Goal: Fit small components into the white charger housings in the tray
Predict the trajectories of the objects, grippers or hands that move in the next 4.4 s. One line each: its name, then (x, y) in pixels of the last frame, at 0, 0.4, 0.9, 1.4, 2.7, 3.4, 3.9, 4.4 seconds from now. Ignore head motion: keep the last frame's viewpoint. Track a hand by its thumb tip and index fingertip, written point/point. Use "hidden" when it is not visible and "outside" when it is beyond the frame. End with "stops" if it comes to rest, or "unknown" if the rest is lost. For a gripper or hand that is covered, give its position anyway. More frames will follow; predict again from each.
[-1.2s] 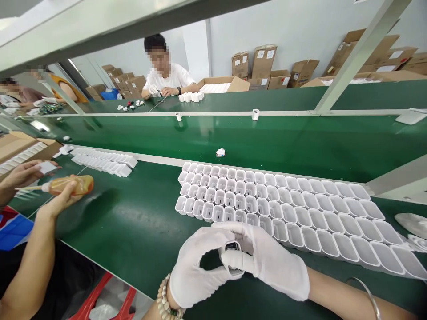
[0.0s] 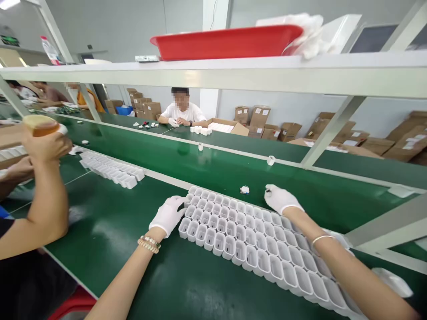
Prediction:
white charger housing with component inside: (269, 190) (271, 194) (277, 202) (277, 202) (277, 202) (277, 202) hidden hidden
white charger housing: (188, 199) (182, 201) (201, 227) (208, 236) (210, 232) (255, 190) (272, 195) (272, 195)
black and white circuit component: (245, 189) (245, 189) (234, 211) (217, 229) (216, 230) hidden hidden hidden
left hand: (183, 208)/(188, 203) (184, 203)/(184, 210) (207, 233)/(211, 217) (217, 246)/(223, 234) (219, 251)/(223, 230) (188, 195)/(195, 184) (183, 179)/(187, 175) (187, 173)/(189, 173)
right hand: (262, 193)/(265, 191) (253, 194)/(254, 188) (238, 223)/(238, 206) (228, 253)/(221, 236) (221, 263)/(220, 251) (253, 187)/(258, 181) (229, 270)/(221, 257) outside

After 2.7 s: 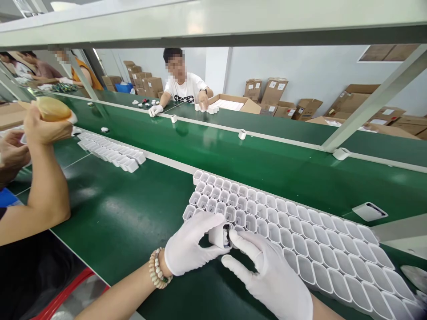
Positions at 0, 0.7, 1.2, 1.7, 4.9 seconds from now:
white charger housing: (220, 235) (269, 176) (299, 186) stops
left hand: (227, 244)/(233, 225) (193, 180)/(199, 169) (186, 163)/(191, 159) (191, 156)/(193, 157) unknown
right hand: (229, 257)/(228, 243) (266, 173)/(271, 165) (237, 261)/(229, 246) outside unknown

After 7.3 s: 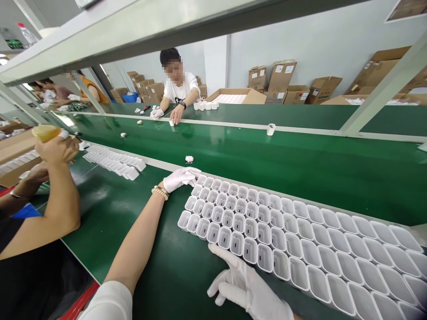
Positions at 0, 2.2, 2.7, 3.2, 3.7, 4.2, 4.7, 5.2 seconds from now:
white charger housing: hidden (149, 163) (175, 183) (209, 209) (258, 245) (257, 251) (259, 246) (261, 249)
black and white circuit component: (189, 159) hidden (241, 167) (321, 210) (321, 282) hidden hidden (289, 266)
left hand: (197, 177)/(201, 172) (172, 156)/(172, 128) unknown

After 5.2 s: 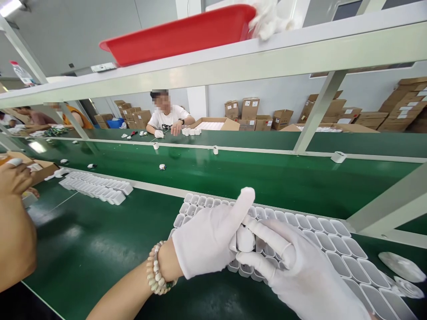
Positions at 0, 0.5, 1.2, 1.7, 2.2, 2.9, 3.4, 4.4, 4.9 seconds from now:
white charger housing: (234, 241) (232, 233) (235, 239) (236, 238) (233, 239) (233, 245) (237, 252) (258, 196) (271, 195)
black and white circuit component: (245, 239) (242, 232) (243, 238) (240, 235) (237, 235) (235, 245) (238, 253) hidden hidden
left hand: (237, 238)/(248, 194) (233, 232)/(238, 181) (241, 229)/(246, 191) (233, 223)/(237, 185) (235, 226)/(237, 186) (248, 270)/(236, 189) (254, 298)/(250, 202) (194, 195)/(192, 190) (192, 201)/(190, 196)
right hand: (243, 247)/(232, 230) (248, 246)/(242, 212) (255, 248)/(244, 221) (258, 244)/(249, 225) (253, 250)/(243, 246) (240, 261)/(239, 258) (231, 270)/(240, 278) (250, 202)/(249, 189) (242, 179)/(243, 175)

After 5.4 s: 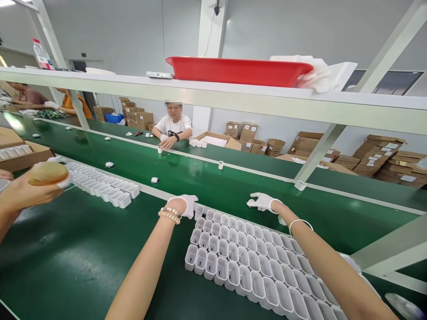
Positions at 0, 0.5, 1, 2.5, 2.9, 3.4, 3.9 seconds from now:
white charger housing: (191, 209) (201, 196) (256, 235) (261, 251) (261, 246) (279, 255) (276, 248)
black and white circuit component: (251, 203) (269, 204) (380, 257) (345, 258) (333, 250) (394, 261) (363, 254)
left hand: (198, 210)/(196, 205) (202, 206)/(203, 198) (257, 246)/(260, 241) (256, 258)/(263, 251) (263, 259)/(267, 242) (277, 257)/(282, 243) (277, 257)/(278, 233)
right hand: (248, 202)/(249, 201) (252, 204)/(253, 202) (295, 267)/(285, 234) (272, 271)/(276, 226) (283, 270)/(282, 251) (290, 256)/(273, 229) (294, 272)/(322, 230)

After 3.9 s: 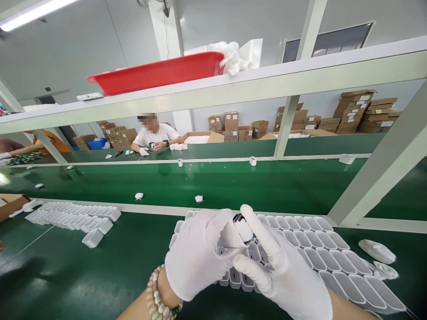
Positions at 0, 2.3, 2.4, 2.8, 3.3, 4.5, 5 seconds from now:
white charger housing: (233, 234) hidden hidden (278, 200) stops
white charger housing: (189, 215) (180, 220) (183, 220) (204, 226) (215, 239) (216, 240) (221, 240)
black and white circuit component: (199, 199) (240, 195) (238, 194) (240, 223) (235, 240) stops
left hand: (235, 243)/(232, 219) (183, 222)/(176, 224) unknown
right hand: (240, 254)/(249, 208) (237, 197)/(238, 197) (234, 200)/(235, 199) (241, 236)/(236, 212) (238, 252)/(226, 229) (238, 250)/(228, 240) (229, 259)/(223, 226)

